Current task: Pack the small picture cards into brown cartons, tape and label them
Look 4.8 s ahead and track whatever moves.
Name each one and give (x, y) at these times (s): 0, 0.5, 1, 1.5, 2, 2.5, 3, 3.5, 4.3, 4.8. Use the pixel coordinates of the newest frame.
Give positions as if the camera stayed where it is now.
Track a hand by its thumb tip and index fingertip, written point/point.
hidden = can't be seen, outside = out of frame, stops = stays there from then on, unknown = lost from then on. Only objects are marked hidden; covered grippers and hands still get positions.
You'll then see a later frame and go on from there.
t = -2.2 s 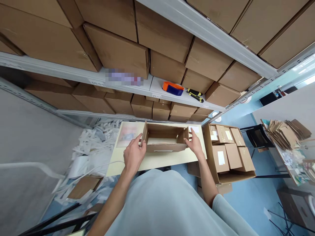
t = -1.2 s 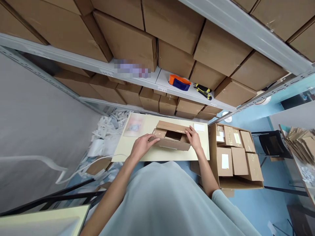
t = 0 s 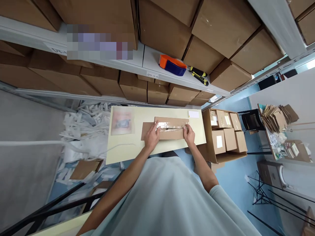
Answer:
orange and blue tape dispenser: (173, 66) (173, 66) (167, 64) (167, 63) (177, 107) (170, 127) (177, 135) (184, 125) (182, 123) (181, 125)
left hand: (159, 127)/(159, 121) (159, 126)/(159, 122) (171, 76)/(167, 68) (169, 87)/(167, 81) (172, 120)/(172, 117) (150, 127)/(153, 124) (144, 131)/(143, 131) (151, 128)/(149, 133) (148, 128)/(147, 132) (149, 128)/(147, 131)
right hand: (185, 127)/(185, 125) (184, 125)/(183, 124) (176, 72)/(176, 64) (173, 74)/(173, 67) (174, 116)/(172, 110) (169, 138)/(170, 130) (178, 142)/(182, 138) (186, 129)/(189, 126) (185, 126)/(188, 125) (183, 129)/(185, 126)

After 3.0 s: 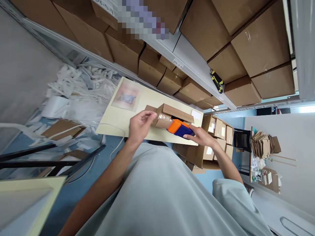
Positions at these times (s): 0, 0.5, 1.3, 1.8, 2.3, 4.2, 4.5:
small brown carton: (170, 118) (170, 118) (170, 118) (170, 118) hidden (182, 120) (176, 119)
orange and blue tape dispenser: (180, 129) (188, 122) (187, 120) (184, 122) (184, 122) (199, 125) (205, 95)
right hand: (183, 136)/(185, 133) (190, 127)/(193, 125) (190, 124)/(192, 123) (187, 125)/(188, 124) (186, 126)/(187, 124) (200, 126)/(201, 126) (208, 101)/(209, 100)

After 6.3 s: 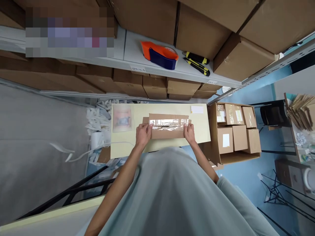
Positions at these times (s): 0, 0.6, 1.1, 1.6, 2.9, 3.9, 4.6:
small brown carton: (168, 126) (163, 121) (160, 120) (161, 119) (159, 122) (135, 123) (158, 124)
translucent packet of picture cards: (122, 119) (122, 119) (122, 119) (122, 119) (122, 119) hidden (116, 109)
left hand: (151, 124)/(152, 128) (149, 138)/(149, 132) (140, 113)/(136, 110) (133, 125)/(127, 122) (143, 143)/(147, 138) unknown
right hand: (186, 124)/(184, 125) (178, 132)/(179, 129) (180, 116)/(181, 115) (188, 121)/(187, 119) (176, 108)/(172, 105) (113, 122)/(112, 117) (117, 122)/(127, 108)

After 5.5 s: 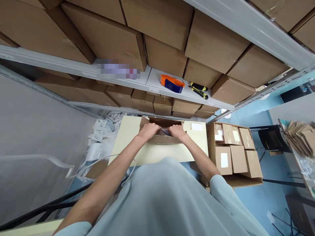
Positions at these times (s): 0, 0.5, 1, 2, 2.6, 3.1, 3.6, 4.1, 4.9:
orange and blue tape dispenser: (172, 84) (172, 84) (172, 84) (172, 84) (169, 83) (167, 87) (161, 116) (157, 132) (164, 144)
left hand: (157, 130)/(160, 132) (149, 137)/(136, 125) (154, 147)/(157, 141) (153, 134)/(155, 130) (163, 92)/(164, 83) (159, 104)/(160, 100) (155, 129)/(155, 127) (128, 128)/(136, 125) (139, 137)/(141, 138)
right hand: (169, 131)/(168, 132) (182, 135)/(189, 130) (176, 134)/(181, 128) (178, 132)/(179, 131) (172, 89)/(175, 83) (164, 95)/(166, 93) (155, 124)/(155, 122) (155, 142)/(158, 138) (162, 147)/(171, 147)

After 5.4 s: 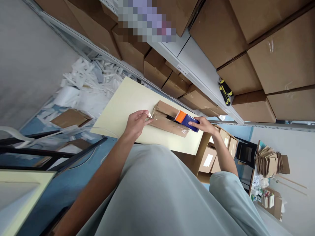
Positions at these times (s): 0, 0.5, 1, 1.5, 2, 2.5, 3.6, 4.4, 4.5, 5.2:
small brown carton: (170, 119) (170, 119) (170, 119) (170, 119) (174, 122) (174, 122) (173, 123) (159, 119) (161, 122) (161, 122)
orange and blue tape dispenser: (187, 121) (181, 123) (179, 123) (179, 123) (185, 129) (205, 141) (193, 135) (190, 124) (193, 119) (205, 68)
left hand: (151, 110)/(148, 114) (146, 109)/(144, 112) (149, 109)/(147, 110) (159, 113)/(157, 112) (164, 115)/(163, 114) (164, 116)/(162, 113) (163, 117)/(159, 112) (143, 110)/(139, 99) (154, 107)/(153, 96) (186, 96)/(188, 86)
right hand: (188, 123)/(192, 127) (182, 124)/(186, 126) (180, 125)/(184, 127) (181, 125)/(186, 127) (188, 133)/(192, 134) (209, 144)/(210, 147) (195, 137)/(197, 136) (194, 126)/(192, 130) (198, 122)/(195, 125) (214, 81)/(215, 74)

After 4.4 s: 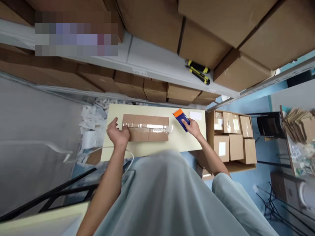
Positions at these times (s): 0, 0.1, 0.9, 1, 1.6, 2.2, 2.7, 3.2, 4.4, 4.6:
small brown carton: (146, 128) (144, 130) (144, 130) (144, 130) (146, 126) (147, 126) (150, 127) (157, 125) (153, 125) (153, 125)
orange and blue tape dispenser: (182, 119) (181, 114) (163, 56) (168, 61) stops
left hand: (126, 125)/(118, 117) (131, 118)/(125, 109) (149, 95)/(147, 83) (129, 107)/(120, 99) (135, 125)/(132, 123) (136, 124)/(132, 127) (132, 131)/(128, 124) (139, 140)/(134, 131) unknown
right hand: (182, 120)/(184, 125) (182, 115)/(182, 118) (172, 65)/(172, 56) (175, 81)/(178, 70) (156, 131)/(166, 124) (165, 123)/(169, 126) (171, 132)/(172, 130) (175, 141)/(175, 136) (196, 119)/(197, 117) (195, 119)/(196, 117)

